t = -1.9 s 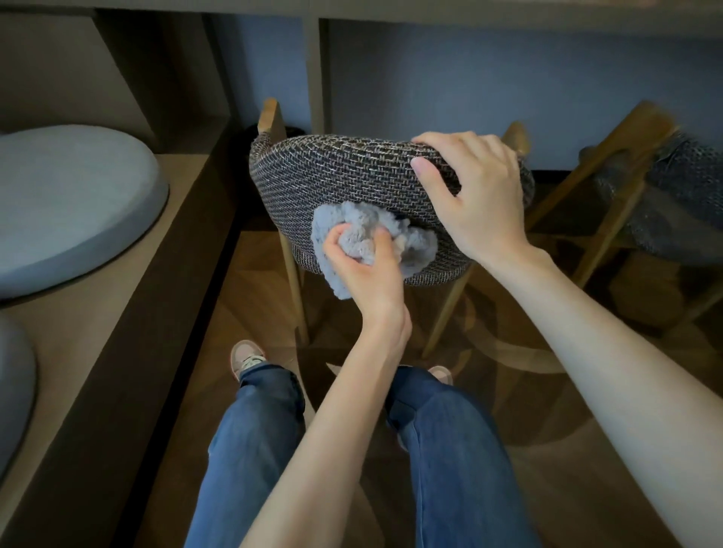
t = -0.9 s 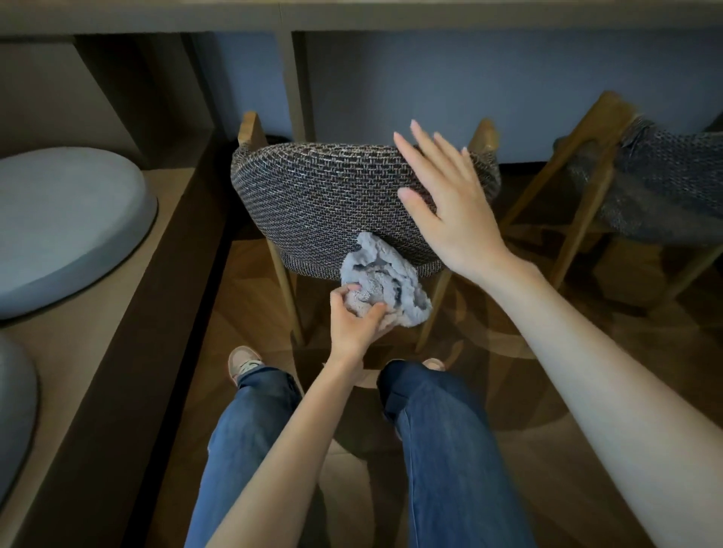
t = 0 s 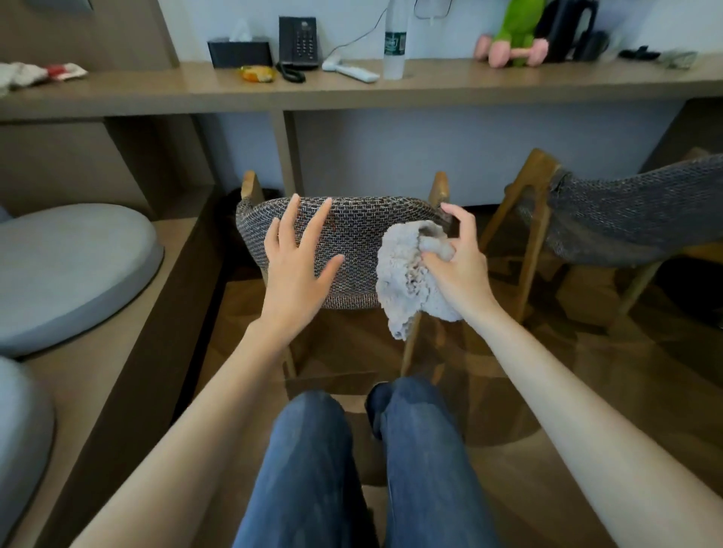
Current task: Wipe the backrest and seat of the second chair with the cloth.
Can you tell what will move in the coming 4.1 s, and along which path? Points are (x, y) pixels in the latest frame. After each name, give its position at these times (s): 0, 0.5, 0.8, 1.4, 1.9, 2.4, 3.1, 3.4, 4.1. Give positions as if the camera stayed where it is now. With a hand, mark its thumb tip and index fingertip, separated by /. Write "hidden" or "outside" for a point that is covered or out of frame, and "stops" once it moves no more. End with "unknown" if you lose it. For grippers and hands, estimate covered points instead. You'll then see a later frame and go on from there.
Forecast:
light gray cleaning cloth: (412, 275) (371, 247) (382, 246) (436, 332) (426, 309) (425, 332) (418, 337) (412, 338) (410, 336)
woven gray chair with wooden frame: (348, 260) (341, 245) stops
left hand: (339, 251)/(325, 199) (319, 210)/(323, 177) (325, 213)/(327, 176) (411, 314)/(413, 294) (400, 300)/(398, 302) (421, 293)/(420, 304) (398, 297)/(398, 305) (403, 298)/(409, 295) (396, 314)/(393, 317)
right hand: (425, 250)/(437, 210) (388, 225)/(378, 183) (390, 227)/(387, 176) (451, 290)/(451, 298) (461, 272)/(462, 279) (436, 332)/(444, 329) (439, 339)/(453, 314) (431, 344)/(430, 330) (419, 305)/(428, 306)

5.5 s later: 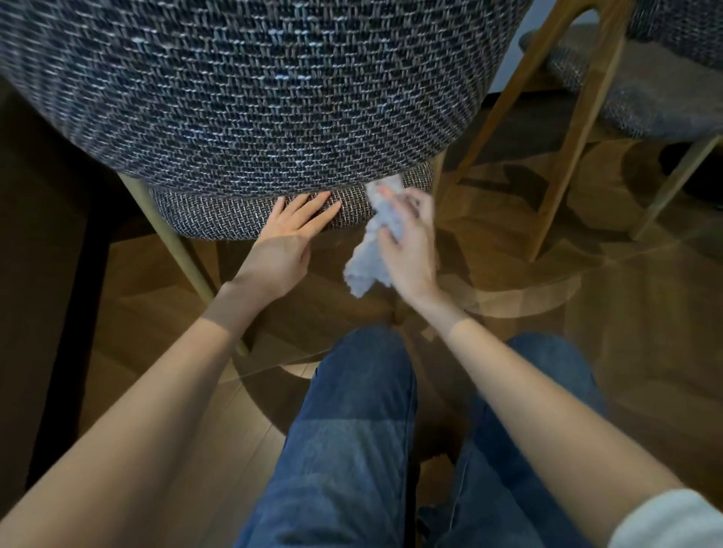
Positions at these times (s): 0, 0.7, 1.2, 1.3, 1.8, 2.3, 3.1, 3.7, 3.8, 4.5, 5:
light gray cleaning cloth: (373, 240) (381, 230) (331, 244) (336, 245) (276, 245) (166, 238) (202, 239) (95, 166) (109, 159) (115, 188) (119, 176)
left hand: (298, 238)/(333, 196) (268, 258)/(299, 208) (330, 258)/(294, 200) (326, 251)/(302, 202) (246, 244)/(240, 219) (132, 230)/(117, 204) (206, 227)/(187, 228) (135, 169)/(106, 161) (141, 169)/(119, 161) (140, 198)/(102, 183) (135, 182)/(106, 163)
right hand: (384, 227)/(382, 190) (355, 245)/(349, 209) (347, 240)/(343, 212) (354, 233)/(345, 204) (294, 248)/(279, 217) (211, 254)/(173, 223) (288, 247)/(247, 202) (244, 240)/(187, 190) (240, 245)/(187, 192) (243, 260)/(191, 201) (242, 257)/(192, 201)

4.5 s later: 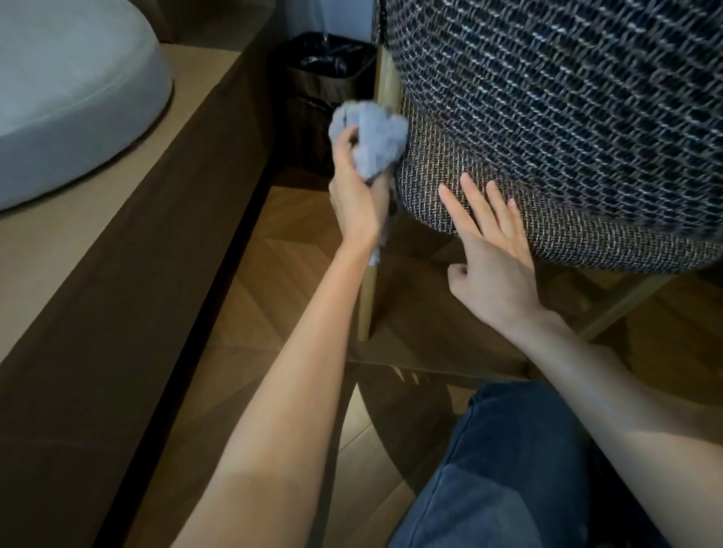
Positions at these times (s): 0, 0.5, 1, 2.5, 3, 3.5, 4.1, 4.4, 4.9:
light gray cleaning cloth: (371, 147) (375, 135) (367, 270) (372, 114) (366, 269) (370, 325) (548, 359) (641, 377) (701, 423)
left hand: (389, 164)/(360, 138) (389, 146)/(367, 118) (373, 269)/(366, 256) (385, 133)/(374, 119) (379, 281)/(363, 261) (379, 317)/(365, 314) (558, 312)/(518, 307) (607, 346)/(580, 338) (672, 340)/(652, 370)
right hand: (460, 263)/(448, 185) (462, 259)/(449, 185) (451, 261)/(447, 186) (459, 252)/(446, 185) (461, 252)/(446, 186) (457, 255)/(447, 187) (572, 345)/(561, 327) outside/(717, 346) outside

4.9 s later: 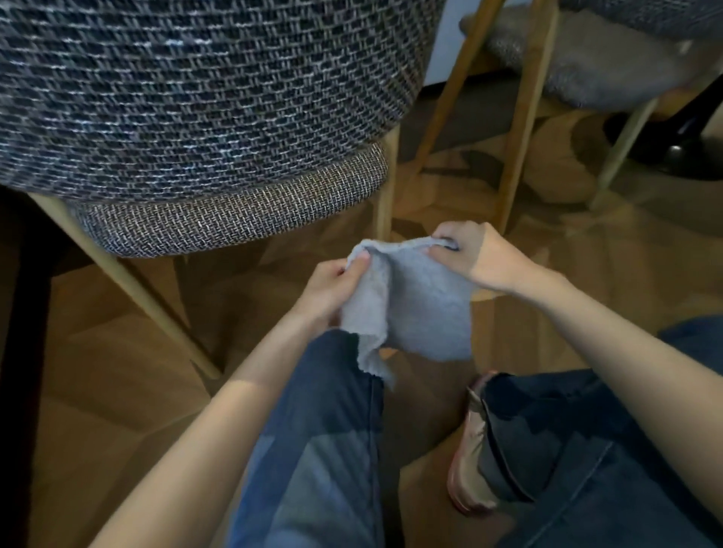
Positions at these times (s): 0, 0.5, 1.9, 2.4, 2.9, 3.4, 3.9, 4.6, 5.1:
light gray cleaning cloth: (409, 299) (415, 298) (419, 151) (395, 153) (386, 212) (380, 232) (374, 305) (401, 150) (382, 213)
left hand: (368, 252)/(369, 280) (373, 231)/(411, 266) (374, 190)/(378, 155) (373, 189)/(373, 154) (373, 188)/(374, 156) (367, 191)/(377, 162) (362, 193)/(377, 165) stops
right hand: (425, 248)/(441, 260) (415, 283)/(435, 292) (424, 133)/(426, 130) (394, 132)/(401, 116) (387, 202)/(390, 188) (377, 234)/(393, 214) (372, 304)/(382, 293) (398, 135)/(406, 113) (376, 212)/(390, 192)

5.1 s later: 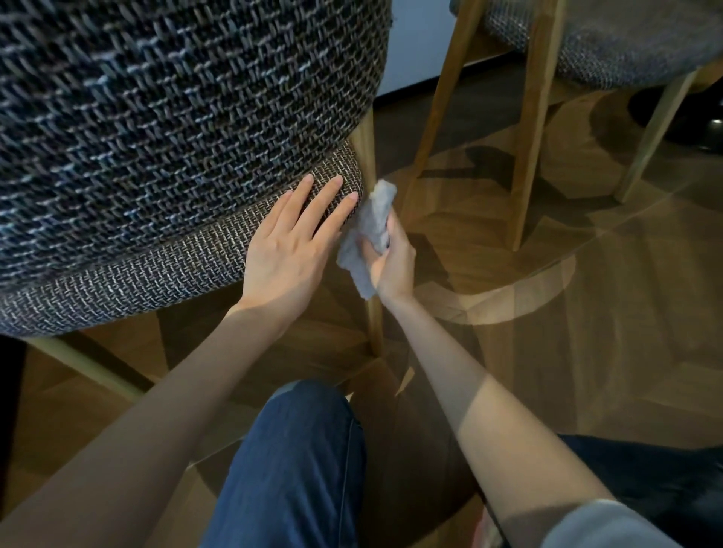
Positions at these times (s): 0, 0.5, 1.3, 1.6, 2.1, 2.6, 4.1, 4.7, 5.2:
light gray cleaning cloth: (366, 237) (370, 334) (426, 186) (476, 155) outside hidden outside outside outside
woven gray chair with wooden frame: (186, 181) (186, 181) (186, 181) (186, 181) (186, 181) (186, 181) (186, 181) (186, 181) (134, 157)
left hand: (326, 227)/(341, 185) (327, 222)/(340, 185) (355, 209)/(362, 161) (408, 169)/(401, 130) outside unknown
right hand: (358, 238)/(375, 211) (373, 328)/(381, 315) (440, 135)/(446, 130) (463, 110)/(473, 103) outside unknown

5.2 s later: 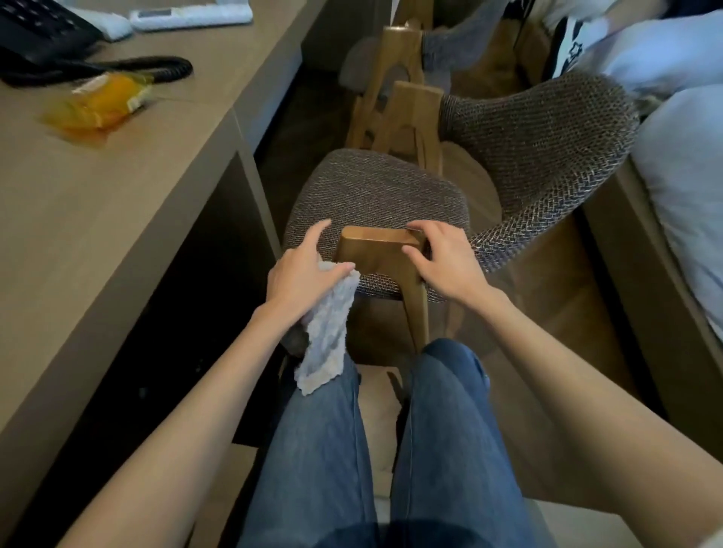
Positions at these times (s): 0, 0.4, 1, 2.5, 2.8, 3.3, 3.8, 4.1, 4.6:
light gray cleaning cloth: (328, 322) (351, 299) (353, 264) (420, 295) (386, 295) (484, 250) (475, 220) (474, 216) (533, 191)
woven gray chair with wooden frame: (435, 215) (435, 209) (432, 189) stops
left hand: (357, 259)/(330, 221) (366, 236)/(355, 210) (368, 202)/(351, 175) (393, 275)/(394, 268) (374, 266)/(359, 258) (376, 227)/(369, 192) (390, 210)/(393, 181) (425, 214)/(432, 184) (431, 216)/(435, 186)
right hand: (404, 245)/(407, 225) (405, 239)/(415, 220) (409, 204)/(410, 180) (429, 247)/(421, 247) (401, 304)/(427, 254) (512, 237)/(520, 244) (477, 219)/(492, 211) (459, 212)/(497, 207) (534, 197)/(563, 186)

